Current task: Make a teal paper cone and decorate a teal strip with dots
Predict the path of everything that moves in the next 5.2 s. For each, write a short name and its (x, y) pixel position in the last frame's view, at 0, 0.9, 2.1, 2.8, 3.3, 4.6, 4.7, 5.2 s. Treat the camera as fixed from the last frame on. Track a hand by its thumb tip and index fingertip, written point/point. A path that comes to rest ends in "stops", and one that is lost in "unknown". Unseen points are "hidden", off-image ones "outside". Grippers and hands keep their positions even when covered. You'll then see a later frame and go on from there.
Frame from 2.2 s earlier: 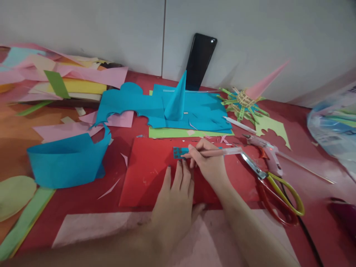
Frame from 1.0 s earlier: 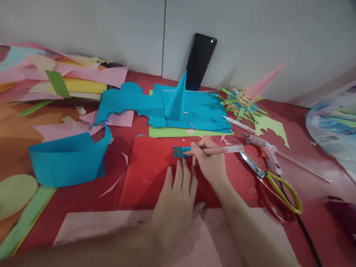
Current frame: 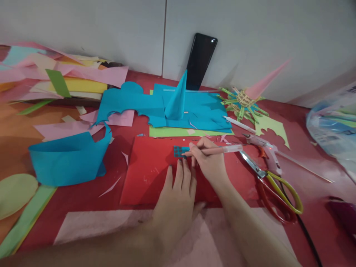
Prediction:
pink pen with translucent cap: (212, 151) (213, 151) (214, 151) (214, 151) (213, 151) (216, 149) (217, 149) (220, 145)
right hand: (191, 143)/(198, 155) (192, 144)/(198, 155) (194, 143)/(200, 155) (193, 144)/(200, 155) (192, 145)/(199, 156) (197, 141)/(203, 151) (197, 140)/(203, 152) (200, 138)/(205, 151)

